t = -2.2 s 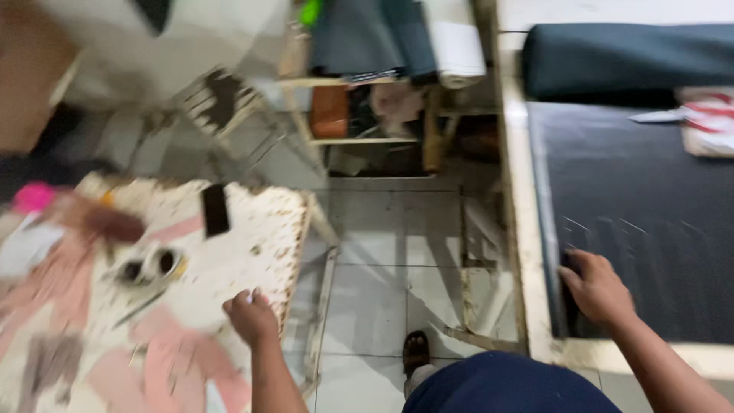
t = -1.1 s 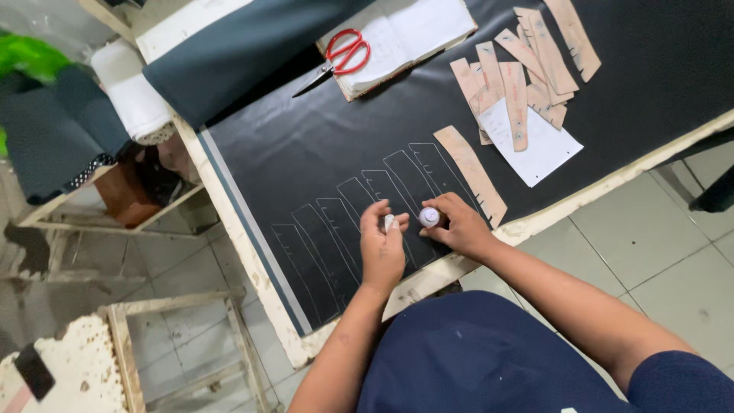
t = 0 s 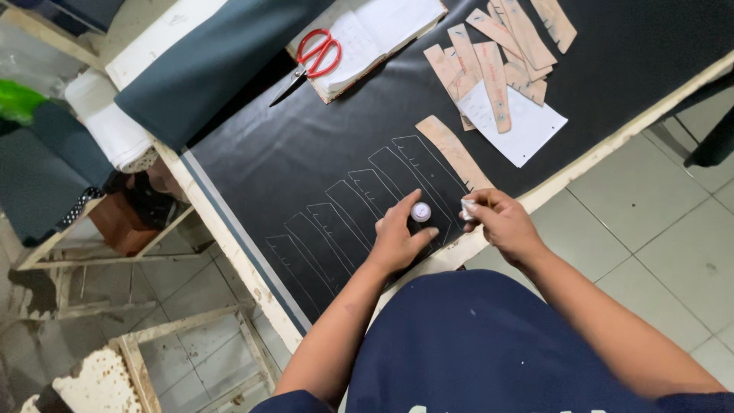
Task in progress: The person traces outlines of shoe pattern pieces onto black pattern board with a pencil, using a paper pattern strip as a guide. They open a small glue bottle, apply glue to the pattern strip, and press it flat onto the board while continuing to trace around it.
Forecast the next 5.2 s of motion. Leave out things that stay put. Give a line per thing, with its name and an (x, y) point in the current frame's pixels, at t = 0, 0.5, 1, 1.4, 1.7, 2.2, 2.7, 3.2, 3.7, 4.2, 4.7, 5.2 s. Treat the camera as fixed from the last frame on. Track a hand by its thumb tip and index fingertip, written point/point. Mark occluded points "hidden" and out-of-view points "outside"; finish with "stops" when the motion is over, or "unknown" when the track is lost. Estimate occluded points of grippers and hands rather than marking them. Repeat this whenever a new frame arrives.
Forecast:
small bottle with red label: (420, 215) (432, 219) (415, 227) (413, 223) (416, 219) (417, 209) (381, 211) (378, 209) (380, 208) (381, 206) (404, 197) (417, 196)
small white cloth wad: (467, 209) (461, 219) (443, 215) (442, 218) (435, 216) (437, 219) (440, 174) (433, 164) (430, 158) (434, 163) (439, 194) (436, 198)
thin yellow pencil: hidden hidden hidden hidden hidden hidden (449, 171) (438, 163) (434, 158) hidden hidden hidden
left hand: (432, 231)/(417, 191) (440, 234)/(437, 204) (426, 241)/(421, 211) (423, 236)/(419, 207) (415, 230)/(419, 206) (406, 212)/(421, 201) (398, 214)/(384, 199) (393, 213)/(379, 195) (395, 213)/(381, 192) (395, 212)/(382, 191) (411, 211)/(401, 183) (411, 206)/(416, 181)
right hand: (469, 205)/(463, 201) (465, 219)/(455, 210) (452, 215)/(445, 211) (448, 220)/(444, 211) (440, 220)/(435, 214) (437, 217)/(431, 215) (442, 174)/(443, 170) (437, 165)/(436, 162) (436, 160)/(434, 158) (439, 164)/(438, 160) (445, 196)/(440, 194) (437, 198)/(433, 197)

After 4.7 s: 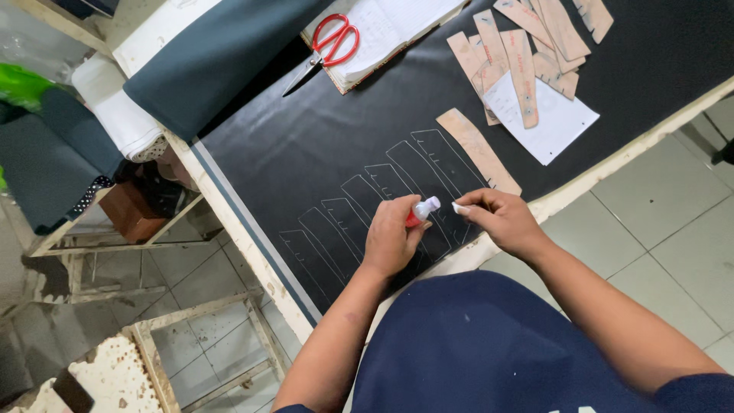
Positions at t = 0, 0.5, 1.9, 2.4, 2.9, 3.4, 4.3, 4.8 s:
small bottle with red label: (421, 211) (436, 214) (387, 223) (391, 227) stops
small white cloth wad: (458, 208) (454, 212) (449, 170) (448, 171) (455, 178) (458, 177) (447, 162) (446, 163)
left hand: (428, 225)/(419, 197) (429, 224)/(436, 199) (406, 229)/(387, 206) (409, 231)/(389, 214) stops
right hand: (464, 211)/(458, 207) (456, 213)/(451, 210) (453, 172)/(453, 169) (455, 174)/(451, 170) (460, 179)/(457, 176) (459, 177)/(458, 173) (451, 165)/(450, 161) (453, 169)/(449, 162)

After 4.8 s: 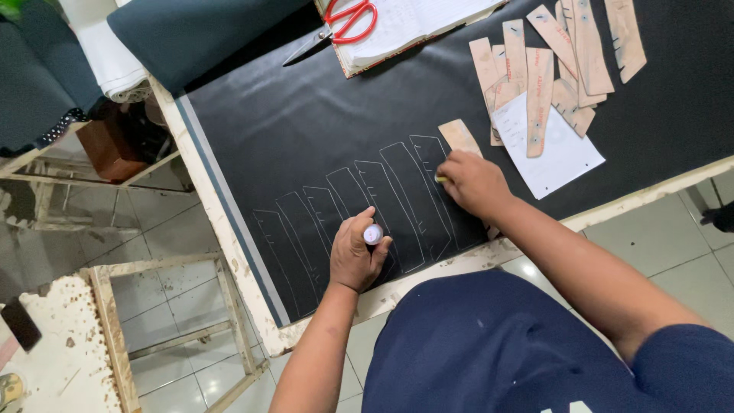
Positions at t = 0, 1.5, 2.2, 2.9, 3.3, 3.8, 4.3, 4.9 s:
small bottle with red label: (373, 234) (373, 236) (371, 235) (370, 237) (354, 209) (283, 125) (283, 115) (283, 115)
small white cloth wad: (438, 178) hidden hidden (499, 170) (499, 170) (494, 173) (470, 93) (470, 93)
thin yellow pencil: (443, 179) (465, 203) hidden hidden hidden hidden hidden hidden
left hand: (392, 239)/(374, 217) (394, 239)/(370, 220) (393, 239)/(369, 220) (391, 241)/(368, 220) (375, 215)/(352, 196) (300, 120)/(274, 100) (305, 158)/(266, 141) (377, 260)/(361, 243)
right hand: (445, 185)/(442, 177) (469, 209)/(453, 196) (464, 174)/(463, 172) (456, 198)/(452, 191) (502, 186)/(495, 186) (498, 187)/(501, 171) (458, 142)/(458, 143) (453, 164)/(451, 162)

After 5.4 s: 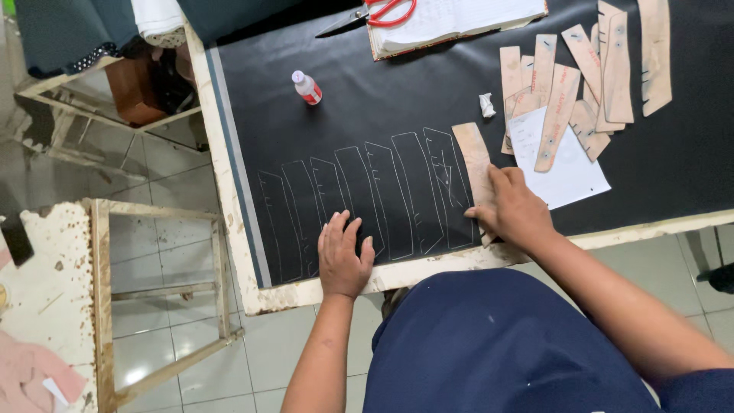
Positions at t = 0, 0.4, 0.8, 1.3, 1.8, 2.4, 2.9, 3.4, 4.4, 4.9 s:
small bottle with red label: (307, 88) (307, 88) (307, 88) (307, 88) (307, 88) (307, 88) (307, 88) (307, 88) (325, 91) (420, 127)
small white cloth wad: (487, 106) (487, 106) (487, 106) (487, 106) (487, 106) (487, 106) (487, 106) (487, 106) (554, 198) (536, 192)
notched tan pattern strip: (478, 178) (508, 166) (514, 157) (519, 197) (513, 190) (520, 194) (524, 181) (521, 167) stops
thin yellow pencil: hidden hidden hidden (514, 156) (519, 191) (519, 209) (520, 206) (542, 181) (593, 124) (593, 124)
left hand: (368, 239)/(357, 220) (368, 238)/(358, 218) (371, 236)/(360, 218) (373, 237)/(361, 219) (378, 235)/(363, 214) (484, 242)/(481, 207) (456, 261)/(453, 233) (435, 256)/(432, 241) (344, 94)/(308, 70) (433, 139)/(417, 117)
right hand: (470, 212)/(494, 168) (499, 195)/(524, 168) (526, 174)/(526, 168) (499, 169)/(504, 157) (510, 217)/(512, 180) (508, 240)/(512, 193) (515, 230)/(516, 195) (523, 128)/(530, 99) (560, 198)/(551, 184) (543, 192)/(542, 192)

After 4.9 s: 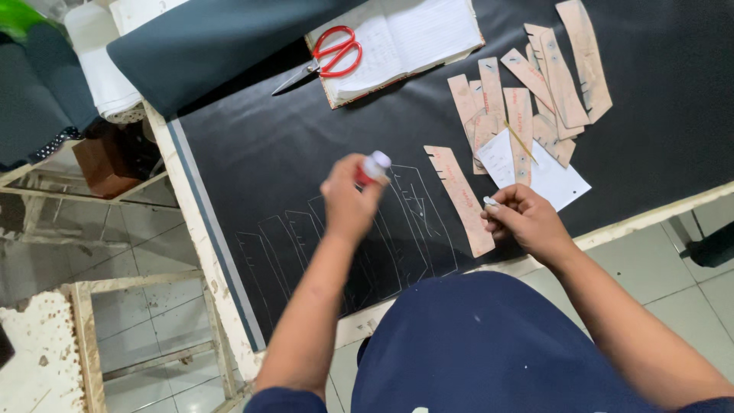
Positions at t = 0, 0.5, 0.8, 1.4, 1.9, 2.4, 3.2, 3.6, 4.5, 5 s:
small bottle with red label: (370, 169) (429, 228) (432, 243) (421, 254) (431, 263) stops
small white cloth wad: (491, 205) (459, 224) (461, 235) (451, 239) (452, 250) (449, 254) (445, 255) stops
left hand: (384, 177)/(366, 161) (431, 240)/(419, 216) (434, 251)/(425, 227) (420, 261)/(411, 242) (417, 263)/(423, 247) (419, 265)/(426, 252) stops
right hand: (493, 207)/(493, 207) (469, 232)/(457, 212) (460, 230)/(454, 227) (454, 240)/(442, 233) (452, 246)/(440, 235) (451, 247)/(437, 243) (449, 246)/(434, 244) stops

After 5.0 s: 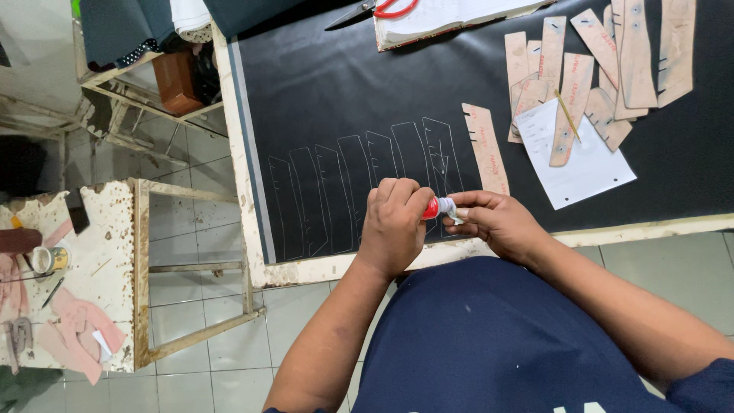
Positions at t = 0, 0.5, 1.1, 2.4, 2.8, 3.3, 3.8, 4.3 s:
small bottle with red label: (432, 208) (422, 204) (367, 215) (370, 216) (372, 215) stops
small white cloth wad: (456, 216) (465, 210) (461, 179) (458, 158) (458, 142) (446, 105) (437, 112) (448, 127)
left hand: (421, 209)/(432, 197) (431, 217)/(417, 200) (384, 214)/(356, 205) (386, 215)/(361, 207) (388, 213)/(363, 207) stops
right hand: (460, 208)/(447, 201) (469, 201)/(460, 199) (473, 187)/(465, 181) (474, 153)/(464, 152) (480, 136)/(468, 142) (456, 112)/(452, 110) (449, 112)/(443, 112) (456, 125)/(449, 125)

